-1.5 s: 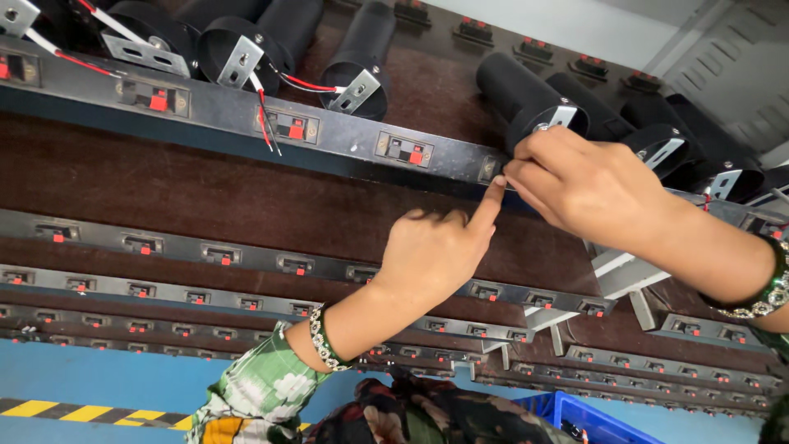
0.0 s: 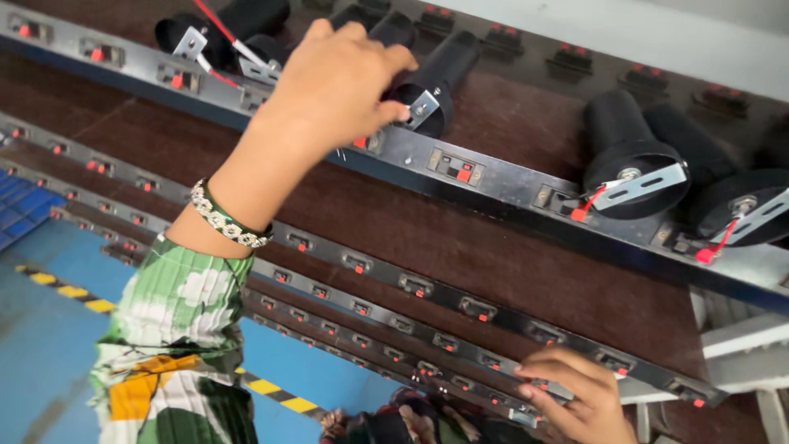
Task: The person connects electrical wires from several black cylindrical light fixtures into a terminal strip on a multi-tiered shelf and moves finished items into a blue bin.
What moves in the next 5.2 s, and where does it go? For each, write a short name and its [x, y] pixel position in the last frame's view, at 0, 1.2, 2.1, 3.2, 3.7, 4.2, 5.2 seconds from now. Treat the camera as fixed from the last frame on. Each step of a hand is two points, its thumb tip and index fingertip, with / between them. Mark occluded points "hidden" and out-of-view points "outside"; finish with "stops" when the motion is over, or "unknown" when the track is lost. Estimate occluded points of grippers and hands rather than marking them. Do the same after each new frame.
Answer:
black cylindrical light fixture: [434, 84] [518, 118] [509, 131] [527, 110] [577, 151] [562, 105] [552, 119]
left hand: [401, 112]/[394, 70] [531, 70]/[508, 61] [486, 187]/[480, 182] [473, 200]/[477, 159] [533, 175]/[618, 130] [475, 183]/[471, 162] [465, 185]/[456, 167]
right hand: [525, 389]/[523, 369] [528, 89]/[535, 57] [524, 188]/[527, 174] [585, 112]/[587, 118] [584, 157]/[582, 159] [531, 169]/[540, 160] [514, 181]/[516, 170]

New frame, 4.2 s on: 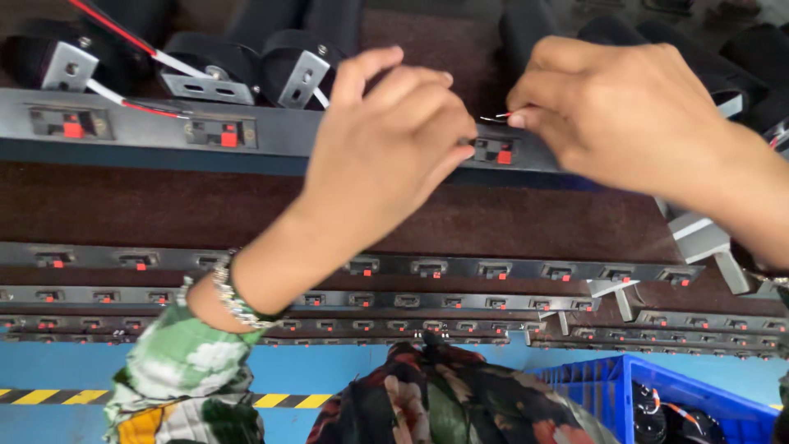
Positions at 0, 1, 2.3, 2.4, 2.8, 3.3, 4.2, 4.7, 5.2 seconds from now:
black cylindrical light fixture: [528, 43] [517, 59] [517, 61] [517, 62] [524, 67] [541, 66] stops
left hand: [471, 152]/[466, 131] [458, 156]/[445, 139] [438, 206]/[468, 164] [439, 204]/[470, 166] [448, 202]/[475, 165] [460, 202]/[488, 170] [460, 200]/[495, 178] [471, 201]/[500, 180] [473, 202]/[500, 182]
right hand: [522, 122]/[528, 110] [505, 138]/[507, 126] [507, 153]/[508, 141] [504, 155]/[510, 145] [528, 143]/[508, 141] [537, 163]/[537, 149] [534, 164]/[548, 146] stops

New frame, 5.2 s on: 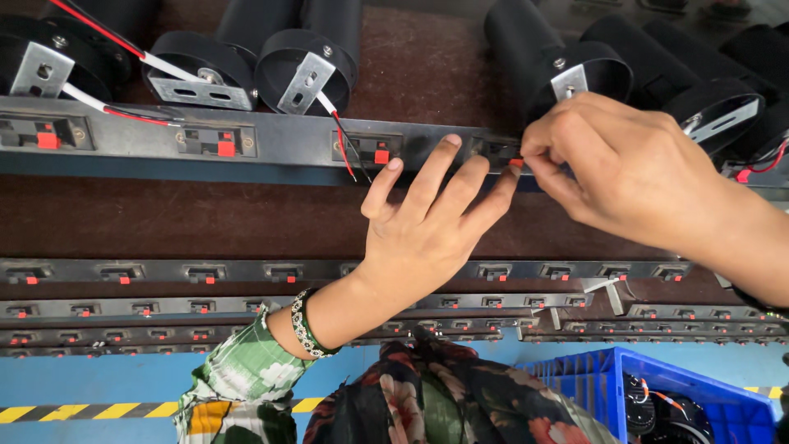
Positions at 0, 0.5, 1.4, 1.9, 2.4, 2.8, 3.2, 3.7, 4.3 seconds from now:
black cylindrical light fixture: [549, 62] [551, 62] [637, 54] stops
black cylindrical light fixture: [316, 54] [316, 54] [365, 36] [376, 23] [399, 43] [454, 67] [499, 40] [504, 34] [490, 40]
left hand: [472, 198]/[500, 178] [475, 199]/[502, 169] [332, 343]/[329, 321] [295, 351]/[291, 329] [319, 271]/[314, 242] [432, 38]/[431, 27] [454, 56]/[451, 51] [465, 97]/[447, 83] [440, 87]/[432, 80]
right hand: [536, 155]/[549, 145] [540, 162]/[552, 150] [441, 124]/[402, 113] [440, 125]/[415, 120] [467, 115]/[464, 101] [508, 89]/[495, 82] [502, 103]/[492, 99] [487, 82]/[483, 83] [486, 83]/[487, 86]

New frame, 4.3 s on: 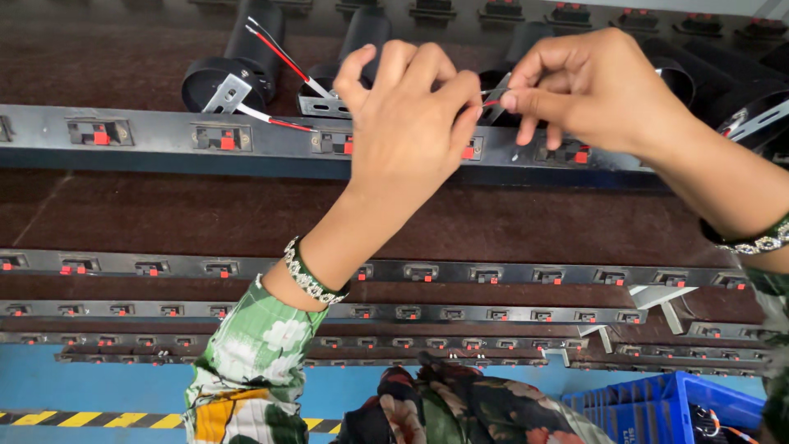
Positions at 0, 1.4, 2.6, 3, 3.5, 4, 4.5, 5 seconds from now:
black cylindrical light fixture: [518, 64] [508, 75] [506, 81] [501, 81] [489, 84] [480, 82] [466, 84] [541, 43]
left hand: [473, 105]/[466, 100] [451, 201]/[467, 166] [446, 201]/[453, 166] [437, 198]/[449, 165] [440, 203]/[456, 169] [439, 202]/[455, 168] [439, 204]/[455, 168] [403, 212]/[386, 162]
right hand: [515, 101]/[515, 104] [500, 166]/[507, 150] [500, 139]/[501, 133] [485, 155]/[497, 149] [494, 153]/[507, 140] [488, 163]/[502, 153] [477, 171]/[482, 159] [507, 165]/[487, 122]

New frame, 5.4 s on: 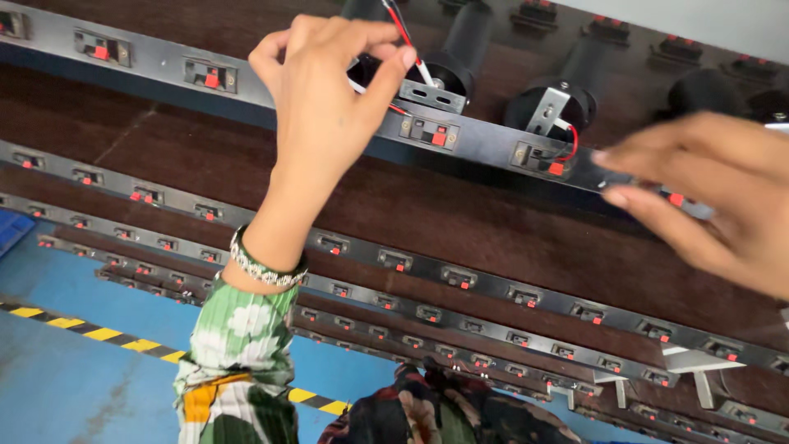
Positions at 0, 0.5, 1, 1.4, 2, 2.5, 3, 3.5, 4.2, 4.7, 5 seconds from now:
black cylindrical light fixture: [451, 59] [449, 76] [493, 67] [526, 78] [551, 83] [559, 85] [557, 91] [568, 89] [562, 89] stops
left hand: [403, 59]/[395, 38] [430, 47]/[423, 45] [454, 93]/[441, 89] [444, 131]/[442, 115] [529, 108]/[516, 100] [517, 152]/[513, 132] [479, 207]/[514, 179] [477, 210]/[515, 187] [482, 211]/[517, 189] [484, 211]/[517, 186] [484, 221]/[508, 186]
right hand: [612, 195]/[606, 155] [449, 74]/[438, 63] [482, 100]/[478, 106] [566, 113]/[555, 114] [561, 124]/[556, 125] [569, 149]/[573, 143] [549, 173]/[563, 164] [589, 142]/[602, 133] [558, 192]/[571, 175] [550, 190]/[558, 173] [587, 162]/[560, 151]

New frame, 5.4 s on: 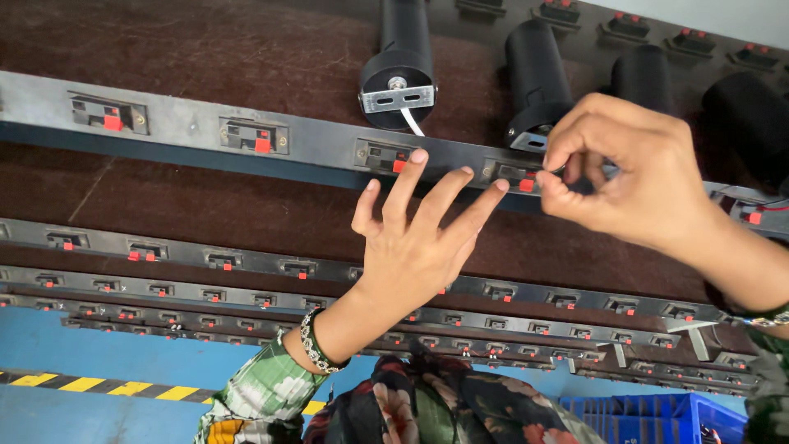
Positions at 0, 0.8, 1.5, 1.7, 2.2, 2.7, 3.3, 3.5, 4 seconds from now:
black cylindrical light fixture: [539, 86] [536, 86] [538, 85] [537, 81] [552, 97] stops
black cylindrical light fixture: [401, 62] [401, 62] [401, 62] [401, 62] [405, 45] [430, 75] [496, 72] [495, 70] [486, 59]
left hand: [469, 212]/[500, 183] [467, 216]/[501, 188] [465, 220]/[504, 189] [476, 219]/[498, 177] [408, 105]/[403, 108] [434, 85]/[428, 76] [506, 73]/[490, 58] [498, 80]/[490, 49] [485, 52]/[471, 47]
right hand: [539, 175]/[557, 165] [528, 179]/[545, 172] [528, 182]/[546, 177] [525, 176]/[541, 166] [597, 239]/[626, 197] [601, 216]/[616, 203] [509, 35]/[516, 21] [522, 37]/[518, 34] [513, 57]/[518, 46]

